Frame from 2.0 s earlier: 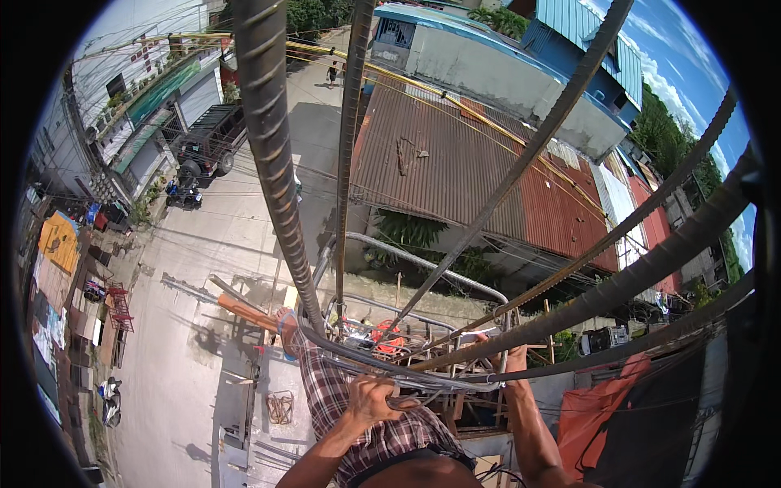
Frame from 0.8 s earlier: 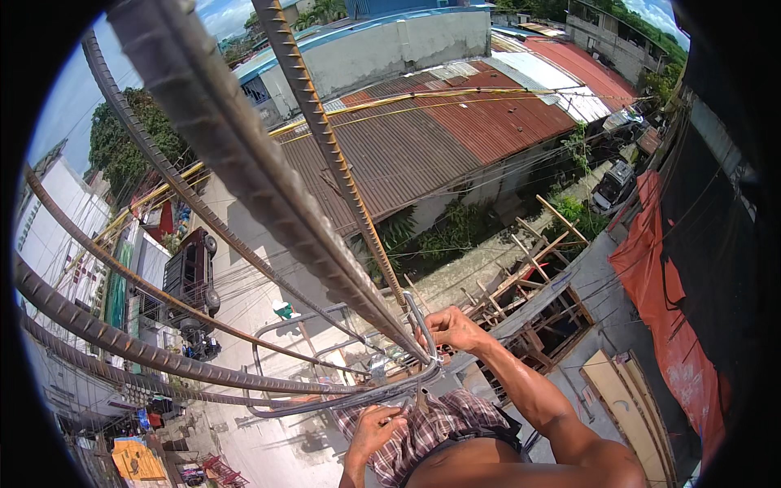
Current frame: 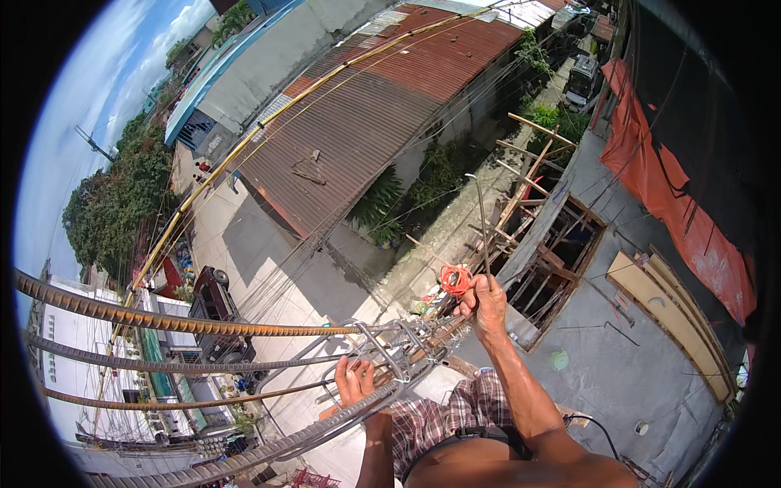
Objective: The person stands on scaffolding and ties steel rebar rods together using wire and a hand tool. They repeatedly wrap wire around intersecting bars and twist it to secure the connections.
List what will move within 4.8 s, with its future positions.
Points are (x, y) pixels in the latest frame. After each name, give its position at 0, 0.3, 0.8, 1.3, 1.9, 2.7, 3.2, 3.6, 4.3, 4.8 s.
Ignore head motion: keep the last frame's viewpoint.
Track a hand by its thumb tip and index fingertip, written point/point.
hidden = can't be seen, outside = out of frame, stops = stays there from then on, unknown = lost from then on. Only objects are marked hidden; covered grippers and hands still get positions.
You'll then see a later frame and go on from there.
steel rebar tying hook: (484, 238) (463, 351) (448, 360) (443, 371) (428, 380) (435, 358) (455, 346) (453, 297) (461, 347) (466, 322)
short tie wire: hidden hidden hidden (379, 337) (380, 335) (380, 327) (386, 322) (384, 319) (390, 322) (399, 316)
left hand: (348, 370)/(344, 355) (332, 368)/(331, 343) (360, 365)/(356, 352) (396, 352)/(393, 342) (387, 346)/(387, 328) (383, 338)/(391, 325) (398, 326)/(399, 312) (395, 321)/(395, 297) (420, 347)/(402, 295) (416, 339)/(405, 293)
right hand: (477, 280)/(465, 289) (482, 358)/(479, 374) (465, 371)/(462, 387) (465, 387)/(461, 402) (446, 401)/(444, 414) (449, 377)/(451, 394) (489, 362)/(475, 379) (496, 283)/(501, 274) (506, 359)/(524, 357) (497, 325)/(507, 309)

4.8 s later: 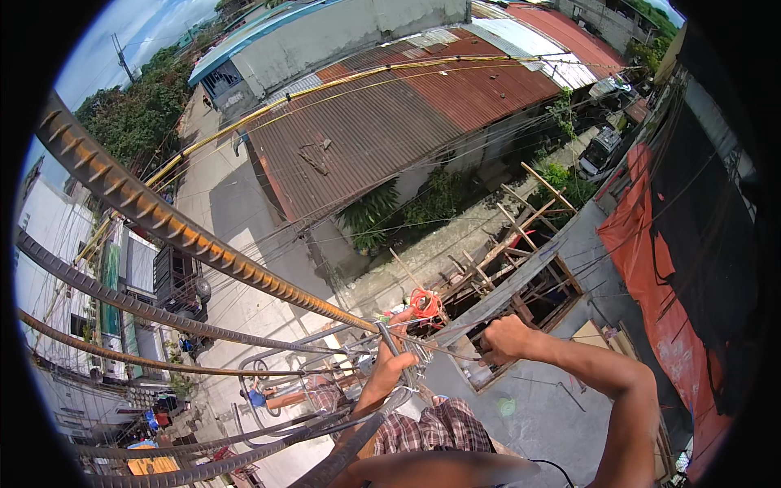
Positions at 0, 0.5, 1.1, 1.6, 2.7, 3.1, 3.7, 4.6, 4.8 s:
steel rebar tying hook: (454, 353) (458, 265) (399, 244) (511, 267) (474, 308) (458, 298) (483, 287) (539, 316) (448, 358)
left hand: (416, 360)/(414, 313) (401, 377)/(392, 349) (313, 409)/(308, 400) (315, 393)/(317, 407) (317, 389)/(321, 400) (316, 391)/(322, 403) (316, 391)/(322, 407) (318, 400)/(321, 416) (318, 403)/(323, 420)
right hand: (483, 363)/(494, 350) (469, 273)/(468, 264) (434, 207)/(437, 191) (507, 249)/(516, 259) (501, 302)/(516, 298) (500, 299)/(511, 314) (503, 290)/(518, 306) (504, 351)/(508, 346) (494, 385)/(488, 372)

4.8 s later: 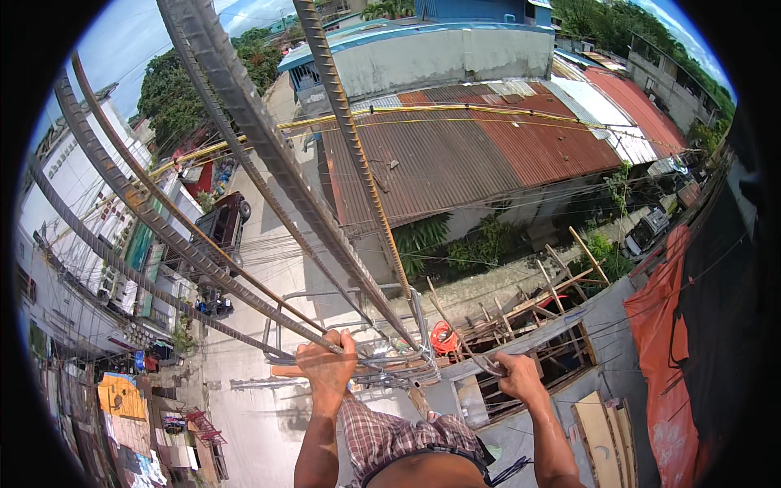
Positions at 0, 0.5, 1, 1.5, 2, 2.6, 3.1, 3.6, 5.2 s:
steel rebar tying hook: (460, 338) (514, 255) (447, 246) (426, 191) (449, 173) (479, 178) (524, 229) (465, 194) (396, 400)
left hand: (343, 332)/(341, 350) (352, 333)/(342, 346) (231, 263)/(239, 254) (276, 280)/(307, 284) (283, 310)/(303, 308) (293, 328)/(309, 321) (293, 319)/(308, 315) (280, 325)/(303, 319) (208, 350)/(250, 354)
right hand: (494, 374)/(491, 360) (482, 283)/(486, 298) (415, 287)/(408, 265) (395, 285)/(398, 271) (390, 234)/(405, 228) (416, 235)/(425, 240) (428, 295)/(441, 293) (411, 264)/(420, 261) (438, 425)/(436, 426)

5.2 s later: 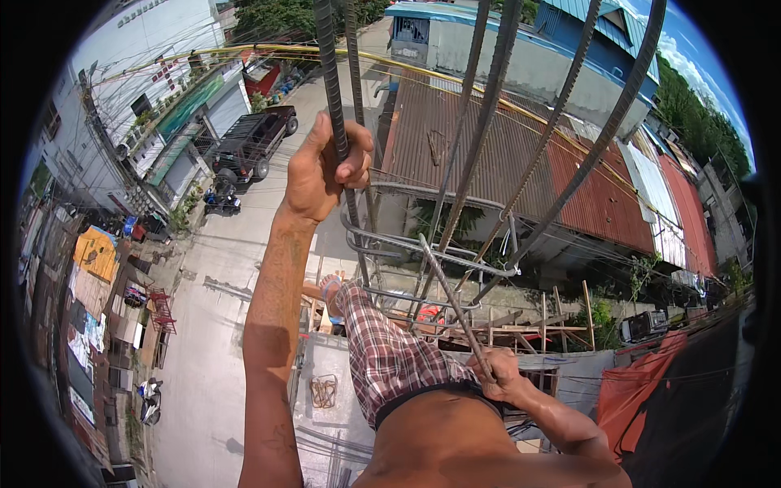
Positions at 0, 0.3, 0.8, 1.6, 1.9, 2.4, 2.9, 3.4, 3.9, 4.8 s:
steel rebar tying hook: (455, 305) (410, 274) (376, 215) (383, 239) (385, 232) (525, 313) (447, 349) (398, 272) (410, 264) (502, 213)
short tie wire: hidden hidden hidden hidden hidden hidden hidden hidden (290, 185) (235, 204)
left hand: (316, 110)/(364, 144) (345, 92)/(355, 127) (358, 78)/(360, 111) (353, 81)/(349, 111) (355, 83)/(348, 113) (349, 130)/(358, 155) (336, 133)/(363, 149) (336, 132)/(365, 149) (283, 204)/(297, 195) (248, 218)/(255, 225)
right hand: (488, 351)/(488, 350) (411, 308)/(409, 306) (373, 235)/(372, 230) (379, 258)/(377, 256) (384, 251)/(383, 250) (514, 370)/(513, 368) (481, 373)/(478, 365) (391, 279)/(387, 280) (400, 271)/(395, 270) (484, 292)/(472, 285)

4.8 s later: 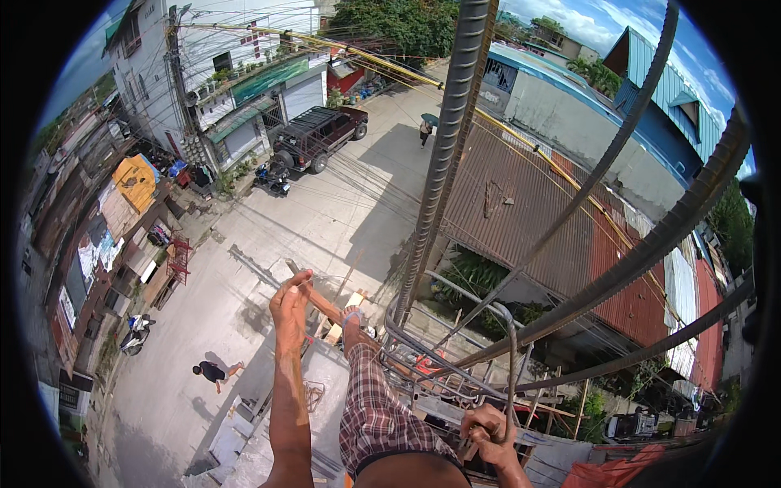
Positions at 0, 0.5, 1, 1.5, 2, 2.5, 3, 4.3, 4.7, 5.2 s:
steel rebar tying hook: (511, 372) (320, 367) (347, 387) (351, 361) (366, 397) (401, 426) (470, 390) (436, 350) (450, 344) (445, 341)
short tie wire: (290, 271) (267, 326) (284, 381) (285, 366) (338, 416) (385, 392) (406, 297) (409, 290) (409, 285) (402, 284)
left hand: (300, 288)/(305, 296) (260, 330)/(278, 350) (285, 406)/(287, 397) (264, 369)/(292, 365) (323, 418)/(328, 431) (389, 389)/(394, 392) (410, 296)/(413, 291) (408, 292)/(407, 276) (410, 291)/(409, 275) (406, 288)/(409, 283)
right hand: (470, 429)/(464, 418) (336, 389)/(339, 382) (376, 403)/(369, 392) (352, 386)/(344, 390) (387, 401)/(390, 395) (440, 443)/(443, 426) (488, 453)/(501, 437) (439, 391)/(452, 376) (439, 385)/(447, 373) (441, 385)/(446, 377)

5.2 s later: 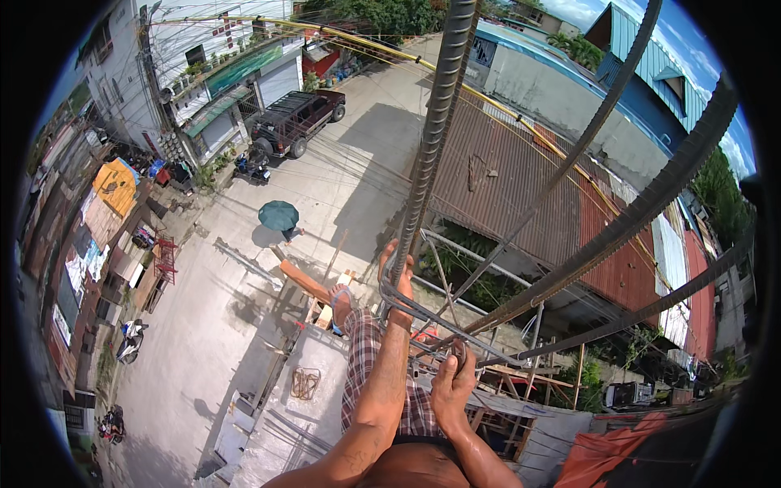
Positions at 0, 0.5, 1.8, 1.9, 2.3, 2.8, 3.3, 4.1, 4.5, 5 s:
steel rebar tying hook: (450, 307) (449, 316) (444, 318) (445, 327) (429, 327) (426, 335) (420, 342) (428, 315) (434, 313) (432, 307)
short tie wire: (397, 250) (400, 254) (417, 248) (422, 256) (408, 237) (412, 244) (422, 252) (415, 238) (416, 241) (414, 247)
left hand: (401, 254)/(404, 249) (407, 251)/(410, 253) (409, 264)/(415, 255) (410, 259)/(418, 257) (404, 249)/(418, 252) (412, 251)/(420, 257) (425, 264)/(428, 249) (400, 218)/(417, 240) (404, 218)/(416, 218) (403, 252)/(419, 254)
right hand: (451, 357)/(454, 348) (449, 361)/(448, 357) (450, 365)/(444, 369) (448, 361)/(438, 369) (422, 361)/(424, 359) (435, 374)/(429, 369) (415, 380)/(438, 383) (432, 374)/(444, 368) (442, 360)/(435, 384) (446, 351)/(438, 374)

